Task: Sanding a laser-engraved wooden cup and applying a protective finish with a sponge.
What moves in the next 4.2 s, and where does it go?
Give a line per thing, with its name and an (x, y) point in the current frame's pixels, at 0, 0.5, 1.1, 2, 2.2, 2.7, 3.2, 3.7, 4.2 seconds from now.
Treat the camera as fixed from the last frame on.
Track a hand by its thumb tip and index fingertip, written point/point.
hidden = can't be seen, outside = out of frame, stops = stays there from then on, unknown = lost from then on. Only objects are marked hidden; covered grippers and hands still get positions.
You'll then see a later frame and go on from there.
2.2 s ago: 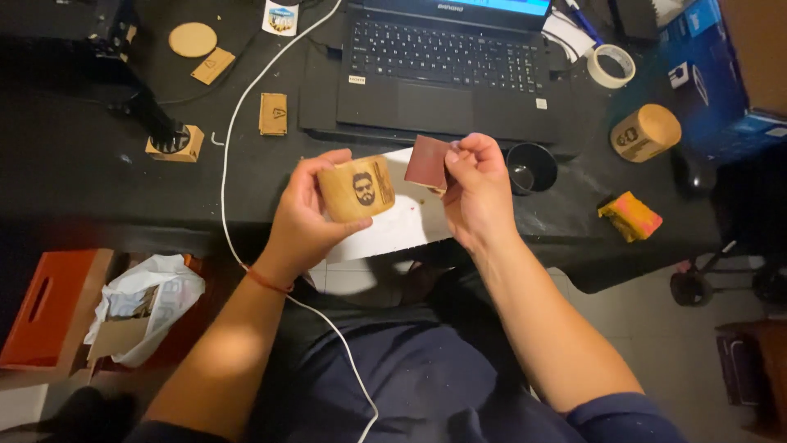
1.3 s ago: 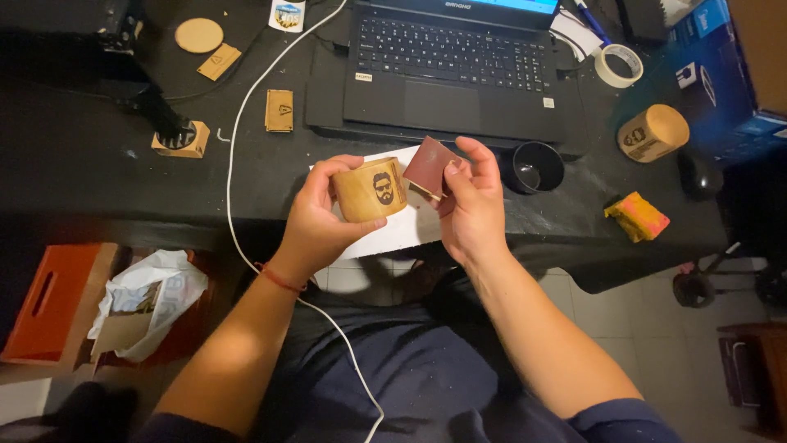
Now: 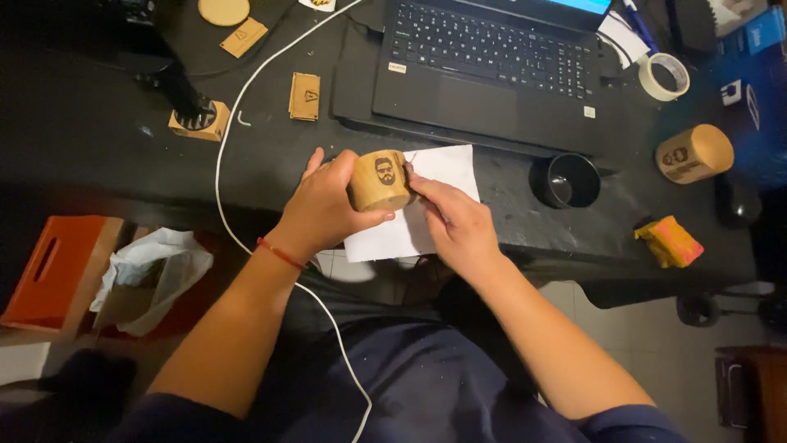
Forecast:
folded reddish-brown sandpaper: (408, 175) (456, 187) (406, 172) (419, 172) (413, 165) (381, 147) (388, 172) (383, 150) (407, 173)
right hand: (424, 201)/(412, 188) (462, 189)/(480, 152) (411, 200)/(395, 184) (424, 187)/(416, 176) (416, 184)/(406, 171) (397, 178)/(378, 159) (390, 207)/(368, 186) (390, 191)/(369, 169) (406, 195)/(384, 184)

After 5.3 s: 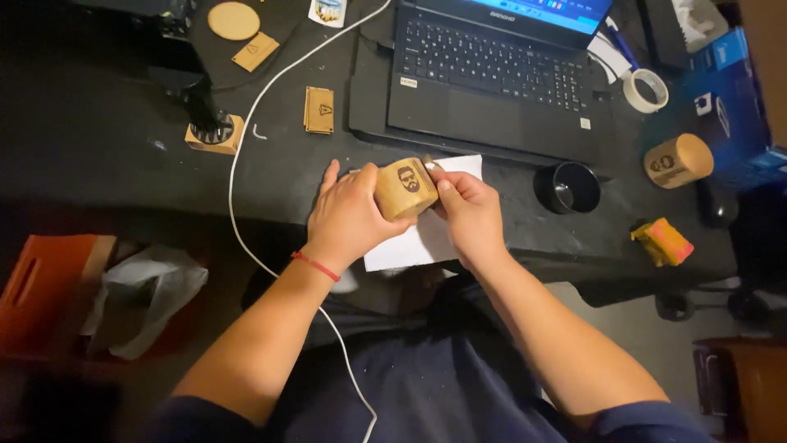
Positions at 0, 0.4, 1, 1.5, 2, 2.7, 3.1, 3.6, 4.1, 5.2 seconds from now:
wooden cup with engraved bearded face: (405, 188) (401, 176) (398, 199) (408, 202) (473, 253) (498, 297) (514, 314) (488, 341) (468, 236) (427, 187)
folded reddish-brown sandpaper: (433, 172) (384, 184) (469, 152) (500, 174) (507, 175) stops
left hand: (414, 218)/(375, 194) (396, 203)/(371, 192) (414, 227)/(384, 192) (431, 244)/(395, 195) (485, 260)/(464, 257) (511, 339)/(484, 301) (521, 368)/(545, 242) (535, 385)/(507, 307) (501, 279)/(470, 200) unknown
right hand: (441, 180)/(430, 172) (398, 217)/(383, 207) (475, 181)/(466, 168) (514, 205)/(517, 179) (525, 243)/(513, 175) (639, 291)/(625, 290) (613, 393)/(558, 246) (550, 300)/(510, 268) (524, 227)/(499, 232) unknown

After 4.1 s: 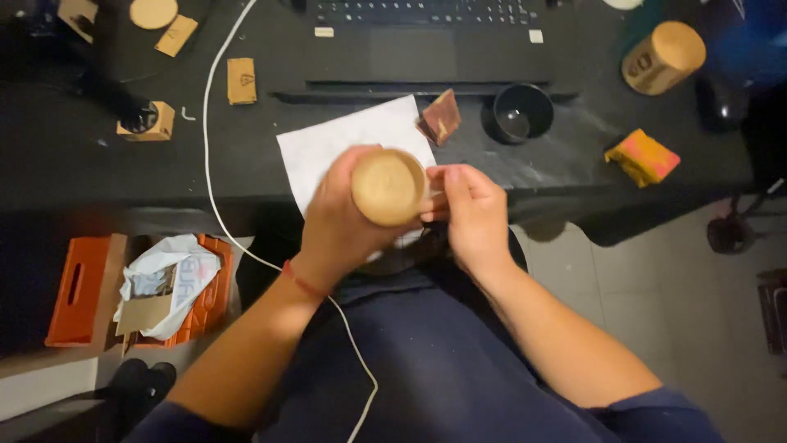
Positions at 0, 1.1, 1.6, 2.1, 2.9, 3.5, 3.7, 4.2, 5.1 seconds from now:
wooden cup with engraved bearded face: (390, 188) (356, 146) (356, 146) (356, 146) (335, 109) (284, 135) stops
wooden cup with engraved bearded face: (663, 58) (663, 58) (663, 58) (663, 58) (565, 77) (370, 131) stops
yellow and pink sponge: (642, 158) (642, 158) (642, 158) (642, 158) (642, 158) (642, 158) (642, 158) (651, 137) (558, 133)
small black bowl: (521, 113) (521, 113) (521, 113) (521, 113) (521, 113) (521, 113) (521, 113) (521, 113) (551, 140)

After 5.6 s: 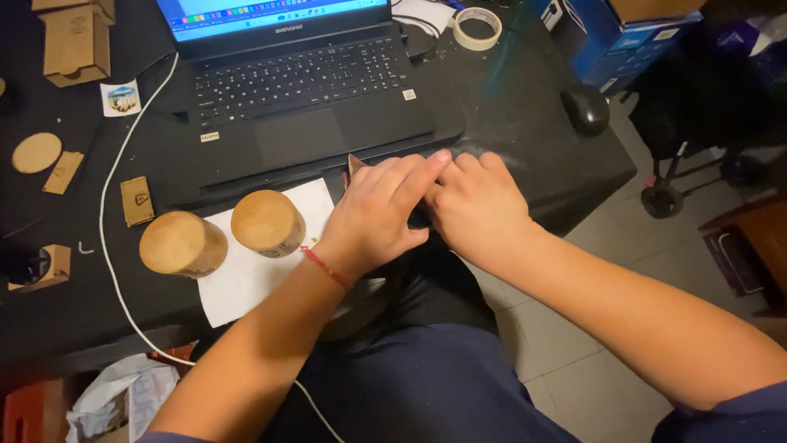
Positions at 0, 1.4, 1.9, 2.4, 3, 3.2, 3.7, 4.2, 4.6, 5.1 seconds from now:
wooden cup with engraved bearded face: (268, 224) (268, 224) (268, 224) (268, 224) (268, 224) (267, 224) (272, 228) (283, 231) (305, 230) (299, 243)
yellow and pink sponge: hidden (394, 213) (459, 200) (506, 178) (327, 205) (253, 219) (285, 207) (319, 193) (335, 211) (354, 233)
small black bowl: (421, 214) (407, 231) (418, 182) (430, 173) stops
left hand: (431, 222)/(442, 157) (417, 274)/(428, 158) (429, 222)/(423, 142) (441, 202)/(416, 161) (303, 264)/(214, 203) (300, 249)/(215, 192) (300, 245)/(248, 204) (304, 247)/(243, 211) (295, 239)/(274, 204) (301, 249)/(275, 217)
right hand: (436, 201)/(440, 191) (423, 219)/(404, 215) (468, 186)/(456, 183) (523, 168)/(505, 165) (333, 220)/(317, 199) (254, 229)/(244, 222) (287, 217)/(294, 221) (308, 207)/(295, 194) (319, 240)/(322, 241) (352, 238)/(339, 223)

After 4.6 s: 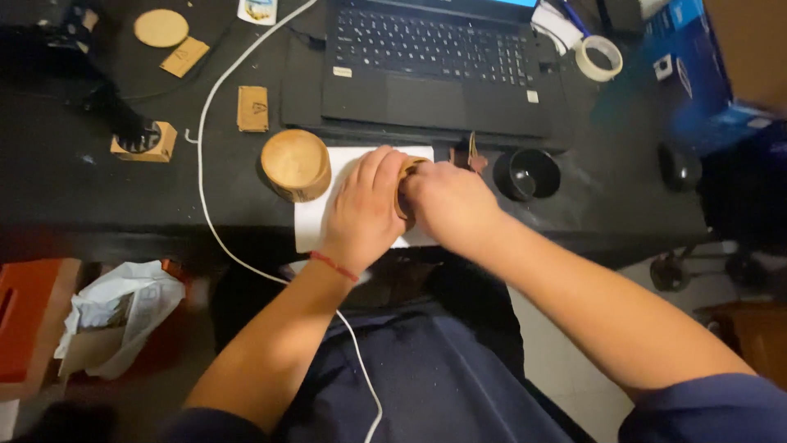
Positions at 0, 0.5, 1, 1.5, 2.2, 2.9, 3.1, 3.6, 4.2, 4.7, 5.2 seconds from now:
wooden cup with engraved bearded face: (412, 187) (416, 196) (414, 219) (419, 237) (447, 260) (428, 249) (419, 248) (431, 231) (415, 227) (410, 225) (414, 247)
yellow and pink sponge: (461, 177) (472, 204) (443, 255) (463, 234) (494, 267) (478, 245) (455, 277) (482, 233) (450, 258) (510, 257) (483, 267)
left hand: (398, 192)/(402, 152) (413, 203)/(416, 162) (436, 266)/(407, 173) (445, 287)/(416, 190) (471, 320)/(453, 227) (458, 313)/(435, 214) (443, 304)/(421, 206) (460, 301)/(414, 151) (375, 195)/(435, 233) (365, 200)/(430, 210) (415, 263)/(435, 201)
right hand: (416, 201)/(419, 203) (477, 206)/(470, 188) (433, 214)/(412, 203) (441, 244)/(422, 219) (471, 273)/(463, 245) (465, 243)/(451, 215) (438, 281)/(435, 276) (455, 239)/(459, 212) (472, 279)/(462, 258) (515, 279)/(566, 194) (426, 263)/(443, 275)

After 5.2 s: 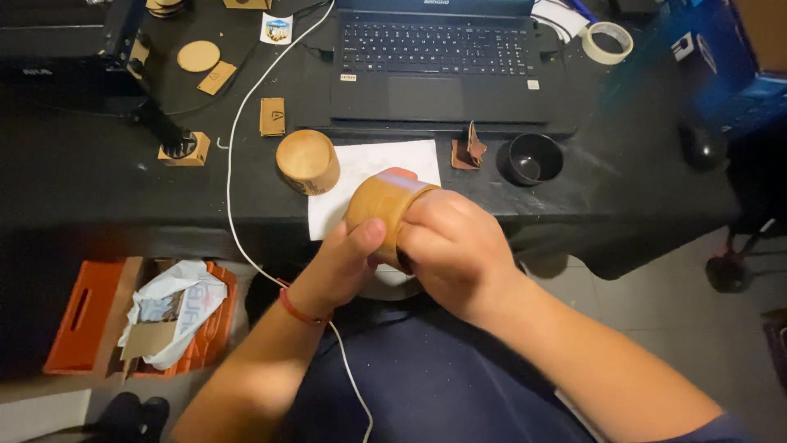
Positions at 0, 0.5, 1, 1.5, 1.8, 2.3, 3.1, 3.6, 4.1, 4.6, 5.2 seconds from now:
wooden cup with engraved bearded face: (391, 218) (395, 216) (396, 224) (375, 218) (392, 229) (375, 208) (377, 208) (391, 213) (382, 210) (401, 222) (403, 226)
yellow and pink sponge: (441, 224) (413, 232) (417, 225) (421, 217) (432, 214) (449, 208) (487, 210) (479, 211) (470, 211) (461, 218) (447, 229)
left hand: (381, 224)/(414, 178) (347, 179)/(421, 188) (367, 207)/(409, 183) (335, 216)/(394, 170) (382, 257)/(403, 178) (352, 223)/(379, 156) (346, 224)/(373, 147) (389, 237)/(384, 159) (371, 235)/(382, 151) (392, 217)/(407, 180) (412, 282)/(401, 171)
right hand: (405, 234)/(420, 243) (438, 237)/(422, 246) (421, 245)/(412, 244) (441, 231)/(425, 218) (403, 263)/(409, 277) (459, 215)/(457, 209) (505, 215)/(512, 187) (422, 238)/(416, 241) (482, 210)/(480, 190) (422, 266)/(400, 260) (447, 228)/(433, 217)

